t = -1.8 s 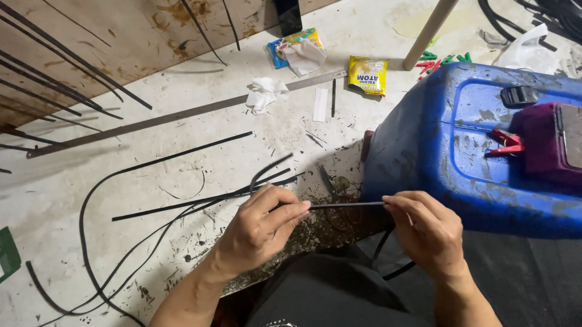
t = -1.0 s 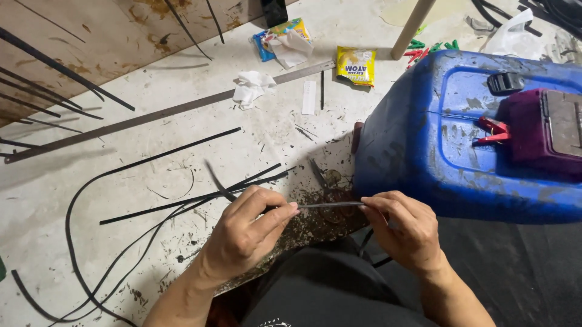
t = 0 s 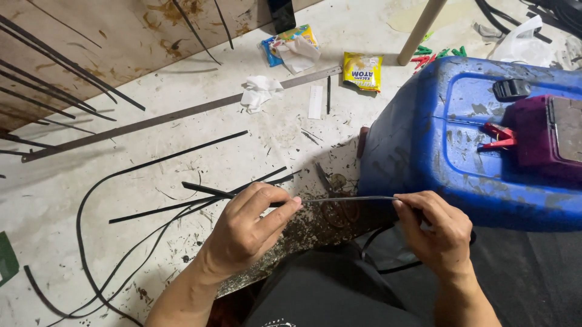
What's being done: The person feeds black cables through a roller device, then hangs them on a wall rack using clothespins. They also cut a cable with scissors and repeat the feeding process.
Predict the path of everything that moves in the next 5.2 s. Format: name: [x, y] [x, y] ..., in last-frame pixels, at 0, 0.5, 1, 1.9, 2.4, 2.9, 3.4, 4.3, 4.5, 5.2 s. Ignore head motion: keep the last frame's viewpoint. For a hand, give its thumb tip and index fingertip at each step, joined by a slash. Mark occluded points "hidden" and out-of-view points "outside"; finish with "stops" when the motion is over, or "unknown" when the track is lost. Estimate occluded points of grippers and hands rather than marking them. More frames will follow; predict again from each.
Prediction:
flat black cable strip: [349, 198] [346, 203] [344, 192] [345, 191] [370, 203] [404, 216] [461, 214] [581, 175] outside outside
left hand: [290, 207]/[298, 198] [312, 205]/[316, 201] [295, 207]/[290, 198] [309, 197]/[306, 185] [335, 199]/[335, 194] [386, 223]/[391, 205] [445, 215]/[457, 202] outside [537, 135]/[536, 129] outside
right hand: [398, 200]/[399, 202] [376, 206]/[375, 202] [393, 206]/[395, 208] [385, 209]/[384, 205] [410, 216]/[407, 204] [429, 232]/[429, 218] [472, 224]/[470, 208] outside/[578, 184] outside outside

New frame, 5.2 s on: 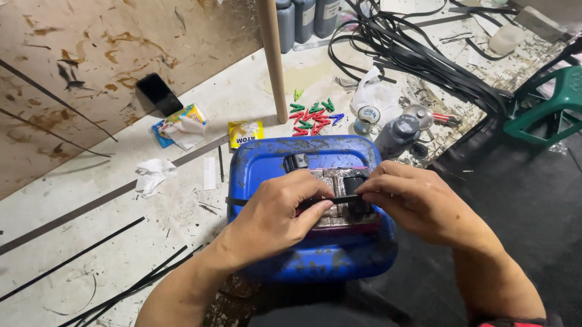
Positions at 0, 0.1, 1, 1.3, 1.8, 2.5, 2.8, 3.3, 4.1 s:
flat black cable strip: [344, 199] [340, 196] [339, 193] [357, 192] [365, 192] [364, 194] [368, 193] [367, 192] [355, 192]
left hand: [330, 206]/[329, 200] [324, 203]/[327, 195] [323, 197]/[322, 195] [342, 196]/[339, 196] [343, 197]/[343, 195] [340, 199]/[340, 198] stops
right hand: [367, 198]/[360, 195] [371, 195]/[357, 191] [364, 193]/[359, 191] [379, 193]/[377, 193] [392, 191]/[388, 190] [388, 192]/[384, 190] [395, 193]/[392, 192] [394, 194]/[391, 193] [371, 194]/[370, 192]

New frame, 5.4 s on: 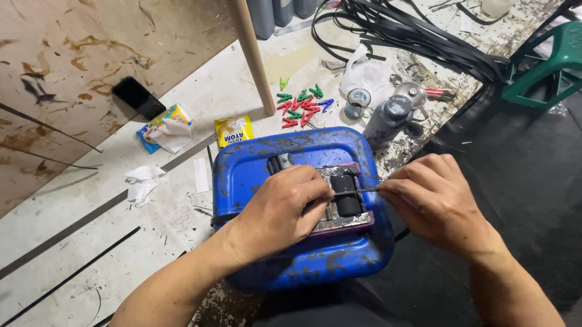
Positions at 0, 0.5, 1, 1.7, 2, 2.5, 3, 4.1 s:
flat black cable strip: [355, 191] [355, 192] [350, 193] [350, 196] [345, 196] [343, 195] [345, 196] [357, 191]
right hand: [377, 194]/[377, 191] [376, 193]/[378, 190] [373, 192]/[371, 192] [372, 194]/[375, 195] [364, 194]/[362, 192] [361, 196]/[361, 195] [365, 192]/[365, 192] [381, 189]/[386, 188]

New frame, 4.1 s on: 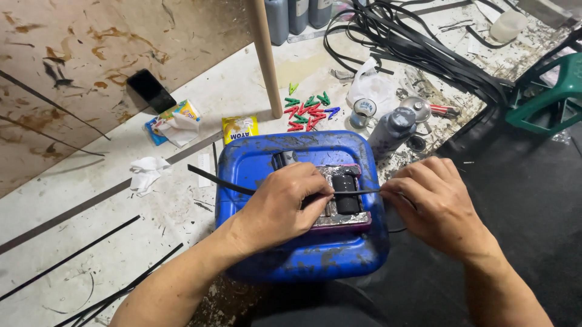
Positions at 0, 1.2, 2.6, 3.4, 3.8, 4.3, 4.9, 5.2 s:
flat black cable strip: [356, 192] [350, 195] [356, 196] [355, 195] [366, 196] [380, 197] [393, 246] outside
left hand: [327, 197]/[327, 198] [327, 197]/[328, 200] [327, 198]/[328, 200] [328, 200]/[330, 200] [334, 202]/[342, 198] [333, 211]/[357, 194] [353, 268]/[346, 269] outside
right hand: [380, 192]/[385, 191] [368, 194]/[374, 195] [377, 198]/[382, 196] [379, 195]/[383, 197] [394, 194]/[395, 198] [406, 195]/[410, 199] [414, 247]/[427, 257] outside

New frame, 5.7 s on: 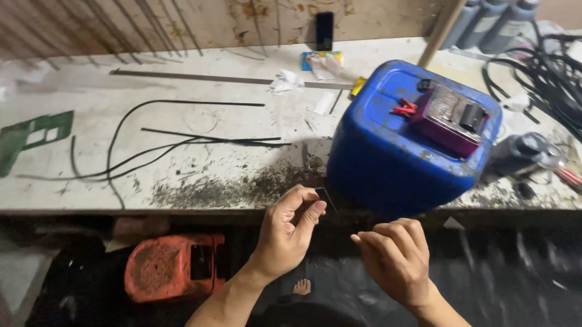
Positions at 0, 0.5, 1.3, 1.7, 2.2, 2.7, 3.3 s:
flat black cable strip: [329, 201] [280, 242] [234, 281] [168, 324] outside outside outside
left hand: [323, 203]/[324, 209] [269, 243]/[270, 247] [189, 301]/[199, 307] outside outside outside outside
right hand: [356, 234]/[364, 238] [298, 265]/[319, 240] [289, 267]/[290, 255] [253, 274]/[253, 271] [170, 279]/[173, 278] [57, 268]/[60, 271] outside

